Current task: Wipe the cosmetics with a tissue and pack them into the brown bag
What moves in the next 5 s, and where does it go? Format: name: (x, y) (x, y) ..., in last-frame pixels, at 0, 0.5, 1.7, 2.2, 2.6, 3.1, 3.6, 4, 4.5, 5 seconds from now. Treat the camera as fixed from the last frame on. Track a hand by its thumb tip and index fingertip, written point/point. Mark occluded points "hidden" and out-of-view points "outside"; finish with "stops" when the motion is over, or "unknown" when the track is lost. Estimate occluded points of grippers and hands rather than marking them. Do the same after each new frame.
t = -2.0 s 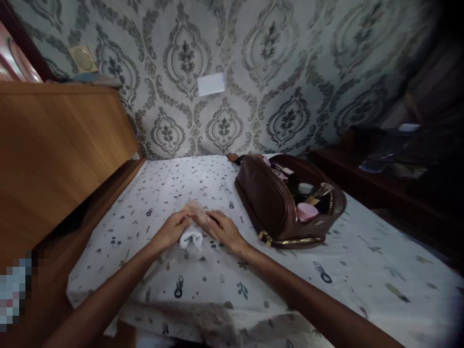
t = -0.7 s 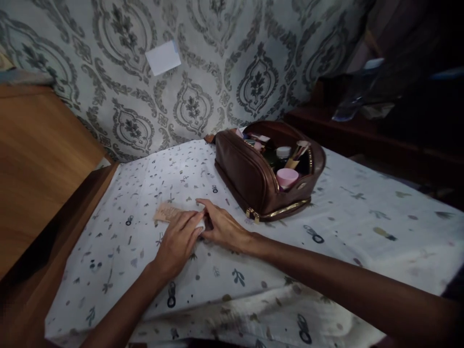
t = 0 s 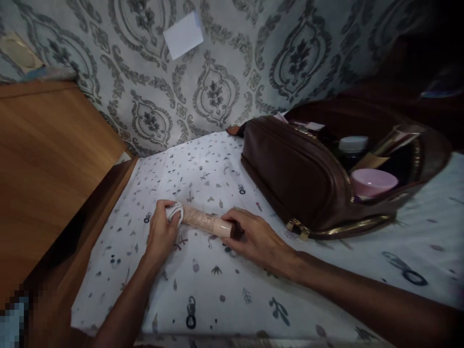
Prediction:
beige cosmetic tube: (204, 221) (205, 221) (204, 223) (204, 223) (182, 224) (201, 229) (200, 231) (207, 235) (204, 236) (201, 239)
white tissue: (175, 212) (176, 213) (172, 215) (171, 220) (225, 225) (169, 221) (158, 231) (177, 239) (222, 242) (171, 251)
left hand: (178, 211)/(175, 203) (178, 212)/(182, 207) (173, 213)/(177, 209) (173, 220)/(178, 213) (224, 232)/(228, 213) (170, 227)/(177, 218) (159, 232)/(161, 236) (163, 246)/(180, 227) (205, 249)/(221, 227) (151, 262)/(169, 245)
right hand: (226, 237)/(221, 225) (227, 236)/(222, 225) (228, 234)/(220, 222) (221, 222)/(219, 211) (228, 233)/(224, 224) (226, 237)/(223, 228) (228, 237)/(222, 226) (230, 240)/(230, 233) (233, 242)/(230, 236) (229, 246)/(223, 236)

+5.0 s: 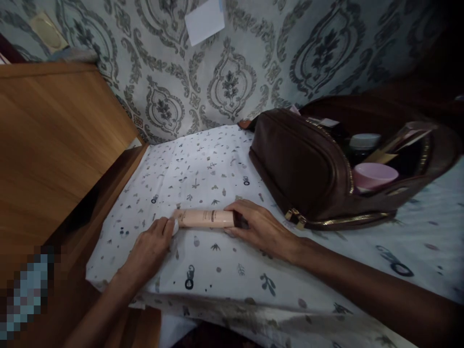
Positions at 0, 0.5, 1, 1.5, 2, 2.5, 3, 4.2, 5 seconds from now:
beige cosmetic tube: (204, 218) (200, 217) (208, 222) (204, 219) (185, 217) (204, 222) (203, 221) (204, 218) (209, 221)
white tissue: (175, 227) (209, 225) (191, 221) (174, 223) (229, 227) (173, 222) (165, 218) (159, 214) (195, 227)
left hand: (158, 234)/(174, 222) (203, 232)/(206, 213) (178, 228)/(190, 215) (162, 233)/(174, 216) (212, 231)/(225, 211) (169, 226)/(177, 219) (162, 222)/(167, 210) (163, 218)/(156, 224) (192, 231)/(189, 230)
right hand: (230, 227)/(225, 218) (228, 228)/(224, 218) (229, 230)/(224, 220) (224, 227)/(222, 219) (229, 229)/(227, 220) (228, 228)/(225, 221) (226, 227)/(221, 216) (226, 225)/(219, 210) (226, 230)/(225, 214)

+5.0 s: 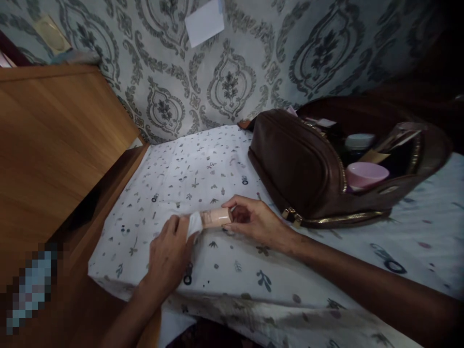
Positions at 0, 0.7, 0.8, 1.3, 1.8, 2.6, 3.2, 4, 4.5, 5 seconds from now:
beige cosmetic tube: (207, 218) (196, 218) (193, 218) (199, 221) (187, 219) (190, 225) (191, 234) (220, 211) (221, 214) (226, 209)
white tissue: (194, 225) (204, 226) (217, 223) (168, 230) (215, 224) (214, 225) (158, 225) (180, 201) (189, 185) (195, 189)
left hand: (191, 229)/(188, 227) (196, 226)/(201, 216) (208, 226)/(215, 215) (163, 228)/(168, 221) (202, 227)/(211, 214) (212, 230)/(211, 212) (177, 241)/(167, 231) (180, 193)/(184, 194) (196, 181)/(188, 180) (187, 176)/(187, 177)
right hand: (224, 228)/(223, 212) (220, 227)/(224, 215) (221, 228)/(225, 215) (220, 229)/(225, 215) (220, 230)/(222, 219) (222, 235)/(216, 233) (223, 236)/(212, 233) (212, 192)/(210, 197) (214, 200)/(210, 203) (216, 195)/(213, 201)

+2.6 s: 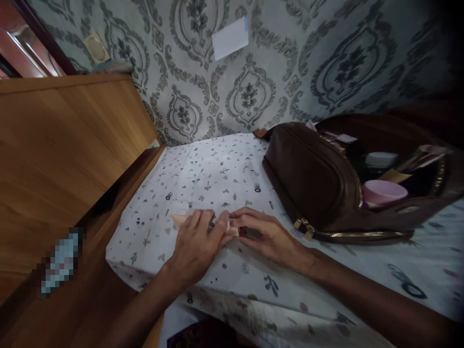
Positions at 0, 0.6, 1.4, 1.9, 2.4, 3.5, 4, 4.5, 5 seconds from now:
beige cosmetic tube: (204, 223) (205, 231) (234, 213) (235, 216) (240, 212) (236, 216) (239, 227) (247, 231) (242, 231)
white tissue: (227, 226) (172, 221) (196, 201) (206, 186) (211, 191) (207, 189) (210, 185) (229, 195) (211, 216)
left hand: (225, 230)/(225, 213) (189, 237)/(180, 227) (197, 193)/(199, 195) (213, 184)/(205, 182) (205, 178)/(204, 179) (204, 180)/(206, 181) (206, 187)/(212, 181) (224, 203)/(234, 196) (219, 186)/(217, 202)
right hand: (234, 235)/(229, 233) (235, 237)/(225, 232) (229, 194)/(224, 199) (230, 202)/(224, 205) (233, 197)/(227, 203) (229, 207)/(224, 209) (225, 215)/(226, 221) (228, 215)/(229, 222) (225, 219)/(228, 225)

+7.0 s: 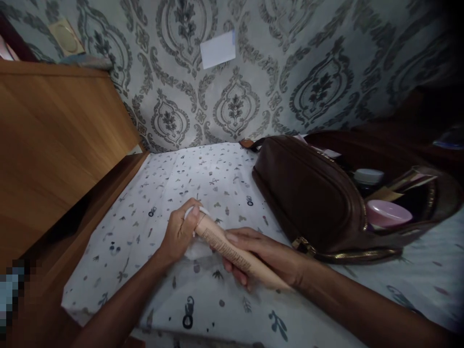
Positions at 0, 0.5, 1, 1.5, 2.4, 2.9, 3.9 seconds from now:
beige cosmetic tube: (236, 254) (229, 241) (231, 242) (241, 251) (229, 255) (233, 243) (230, 259)
white tissue: (196, 244) (197, 244) (199, 238) (194, 241) (191, 240) (200, 224) (209, 218)
left hand: (198, 204)/(202, 217) (201, 204)/(201, 218) (191, 200)/(208, 203) (198, 206)/(206, 209) (190, 200)/(200, 209) (199, 204)/(202, 192) (206, 213)/(218, 210)
right hand: (223, 233)/(219, 249) (218, 259)/(220, 228) (218, 245)/(224, 240) (228, 227)/(217, 248) (226, 244)/(216, 253) (227, 226)/(220, 235) (219, 246)/(220, 251)

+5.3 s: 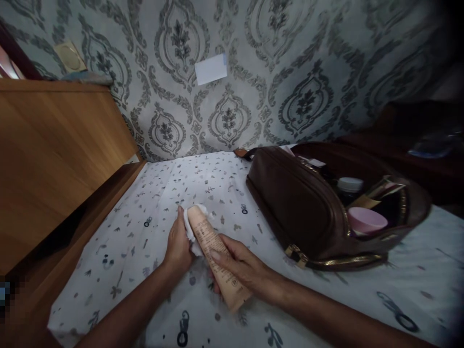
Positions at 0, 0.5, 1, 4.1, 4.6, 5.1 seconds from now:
beige cosmetic tube: (216, 256) (218, 250) (217, 258) (354, 159) (333, 165) (337, 169)
white tissue: (191, 232) (198, 226) (190, 223) (216, 238) stops
left hand: (184, 206)/(195, 219) (194, 211)/(195, 206) (186, 205)/(191, 216) (223, 226)/(210, 228) (219, 232)/(208, 230) (221, 228)/(209, 229)
right hand: (209, 250)/(206, 253) (212, 249)/(212, 251) (209, 255)/(211, 257) (352, 158)/(349, 159) (345, 174)/(338, 179) (353, 172)/(344, 176)

